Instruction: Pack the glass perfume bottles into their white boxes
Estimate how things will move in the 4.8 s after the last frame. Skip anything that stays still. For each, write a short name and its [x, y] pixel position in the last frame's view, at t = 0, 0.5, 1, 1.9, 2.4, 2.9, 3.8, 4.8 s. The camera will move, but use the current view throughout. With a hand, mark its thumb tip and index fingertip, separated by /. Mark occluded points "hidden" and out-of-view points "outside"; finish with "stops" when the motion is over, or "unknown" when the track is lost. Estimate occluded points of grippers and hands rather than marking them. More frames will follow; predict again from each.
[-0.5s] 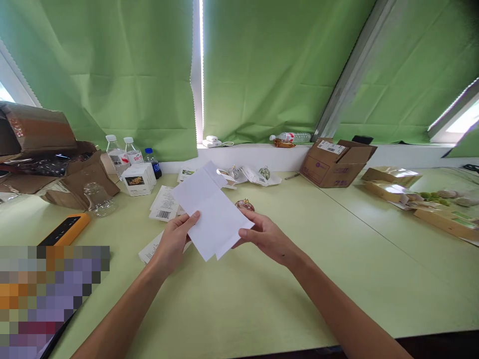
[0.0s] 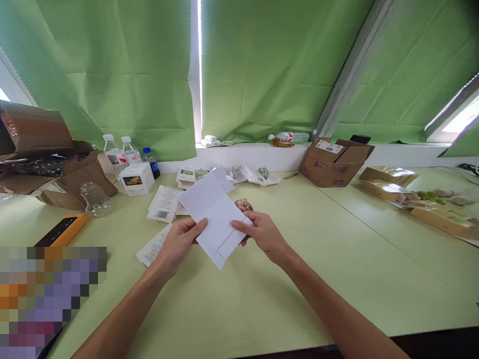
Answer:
plain white cardboard insert: [215, 216] [212, 214] [220, 206] [219, 212] [227, 224] [231, 243] [227, 240] [222, 238]
left hand: [208, 220]/[214, 227] [198, 214]/[208, 218] [213, 226]/[214, 210] [205, 216]/[207, 207] [209, 226]/[210, 211] [207, 224]/[212, 224] [207, 223]/[211, 219] [207, 221]/[208, 217]
right hand: [234, 223]/[232, 225] [237, 226]/[227, 223] [236, 224]/[226, 223] [233, 229]/[223, 227] [239, 221]/[231, 213] [242, 228]/[232, 226] [242, 221]/[236, 218] [246, 211]/[235, 209]

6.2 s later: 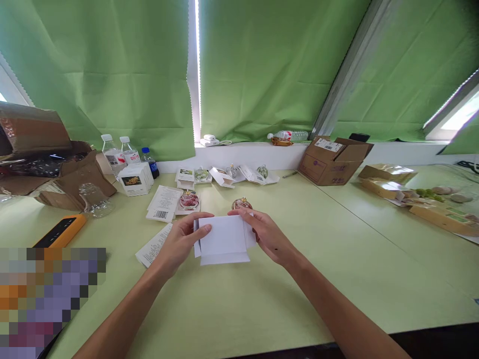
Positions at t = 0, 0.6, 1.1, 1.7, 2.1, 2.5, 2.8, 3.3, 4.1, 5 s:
plain white cardboard insert: [223, 238] [223, 242] [214, 229] [222, 225] [217, 223] [216, 223] [215, 218] [217, 221] [220, 224] [221, 222]
left hand: [211, 225]/[213, 217] [212, 225]/[214, 222] [199, 214]/[200, 210] [222, 244]/[213, 207] [218, 239]/[209, 206] [218, 238]/[210, 207] [217, 234]/[204, 205] [205, 215]/[208, 211] [214, 223]/[218, 214] [215, 227]/[217, 216]
right hand: [241, 211]/[230, 215] [238, 215]/[229, 217] [238, 217]/[235, 218] [241, 217]/[233, 211] [236, 222]/[229, 210] [232, 228]/[229, 214] [239, 217]/[232, 209] [234, 219]/[230, 207] [235, 218]/[225, 227] [233, 221]/[226, 221]

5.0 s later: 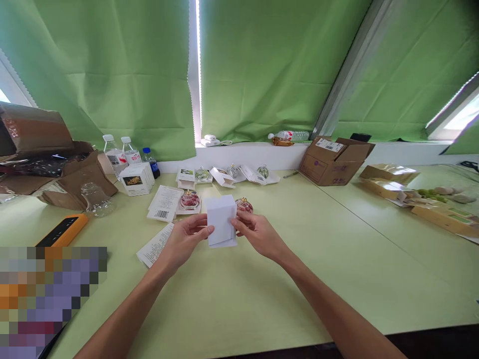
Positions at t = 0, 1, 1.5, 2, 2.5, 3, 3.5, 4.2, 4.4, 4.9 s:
white printed perfume box: [156, 246] [156, 246] [156, 246] [156, 246] [156, 246] [156, 246] [171, 245] [184, 255] [185, 257] [192, 248]
left hand: [215, 227]/[217, 215] [213, 238]/[216, 227] [213, 237]/[216, 228] [212, 236]/[215, 228] [209, 234]/[213, 225] [213, 241]/[218, 224] [185, 219]/[178, 222] [192, 226]/[187, 223] [194, 229]/[192, 236] [197, 222]/[195, 217]
right hand: [233, 220]/[227, 221] [260, 278]/[263, 310] unknown

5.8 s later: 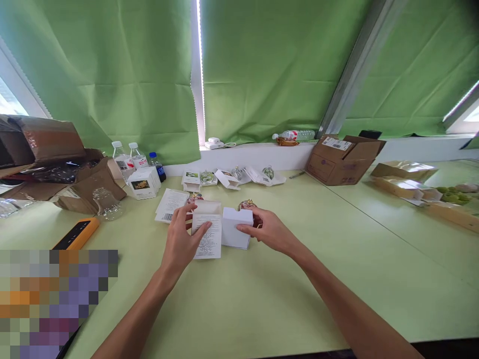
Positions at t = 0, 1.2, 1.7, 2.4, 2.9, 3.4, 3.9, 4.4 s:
plain white cardboard insert: [237, 227] [247, 206] [259, 194] [248, 205] [248, 205] [247, 206] [246, 209] [242, 212]
white printed perfume box: [207, 232] [209, 229] [213, 226] [229, 235] [230, 235] stops
left hand: [208, 221]/[199, 208] [209, 223]/[200, 205] [213, 227]/[203, 205] [223, 239]/[223, 223] [223, 239]/[223, 220] [222, 239]/[218, 214] [221, 240]/[217, 218] [221, 236]/[221, 218]
right hand: [240, 226]/[241, 222] [251, 210]/[250, 207] [269, 196]/[268, 194] [264, 203]/[257, 200] [260, 205]/[256, 202] [258, 208]/[254, 204] [253, 213]/[250, 205] [249, 217]/[247, 208]

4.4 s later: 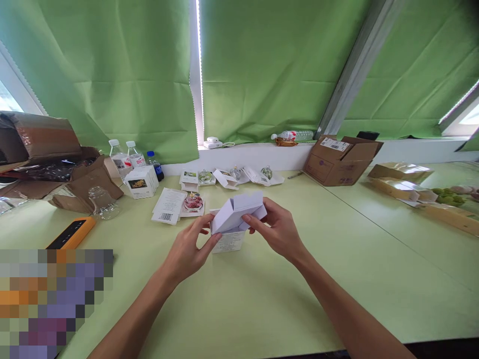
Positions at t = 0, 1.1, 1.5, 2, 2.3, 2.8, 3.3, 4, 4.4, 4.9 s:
plain white cardboard insert: [239, 212] [235, 214] [235, 215] [233, 216] [231, 220] [230, 221] [228, 222] stops
left hand: [218, 236]/[218, 219] [213, 229]/[218, 212] [214, 230]/[218, 215] [216, 233]/[219, 214] [218, 233]/[220, 216] [219, 236]/[215, 208] [218, 235]/[216, 211] [217, 235]/[219, 221] [217, 234]/[219, 221] [218, 235]/[220, 226]
right hand: [246, 217]/[244, 208] [249, 218]/[245, 202] [252, 215]/[246, 208] [251, 215]/[246, 210] [246, 219]/[243, 217] [245, 222]/[242, 220] [242, 226]/[236, 222] [242, 228]/[231, 227] [240, 231]/[230, 229] [240, 231]/[228, 231]

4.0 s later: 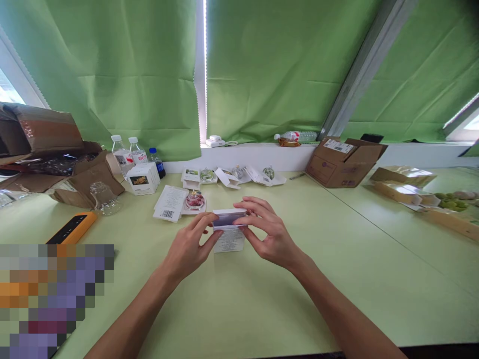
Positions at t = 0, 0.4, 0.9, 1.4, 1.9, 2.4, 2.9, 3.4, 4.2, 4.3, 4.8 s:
left hand: [220, 233]/[222, 219] [220, 233]/[222, 219] [220, 234]/[223, 224] [223, 236]/[221, 223] [218, 229]/[220, 222] [219, 232]/[220, 217] [220, 232]/[217, 214] [214, 226]/[216, 218] [213, 222]/[217, 217] [214, 223]/[217, 217] [217, 228]/[218, 215]
right hand: [246, 227]/[235, 226] [243, 230]/[234, 228] [243, 230]/[232, 229] [240, 230]/[232, 234] [237, 234]/[232, 230] [236, 236]/[229, 222] [243, 218]/[232, 208] [245, 214]/[235, 209] [244, 215]/[234, 210] [244, 215]/[234, 211] [240, 222]/[234, 212]

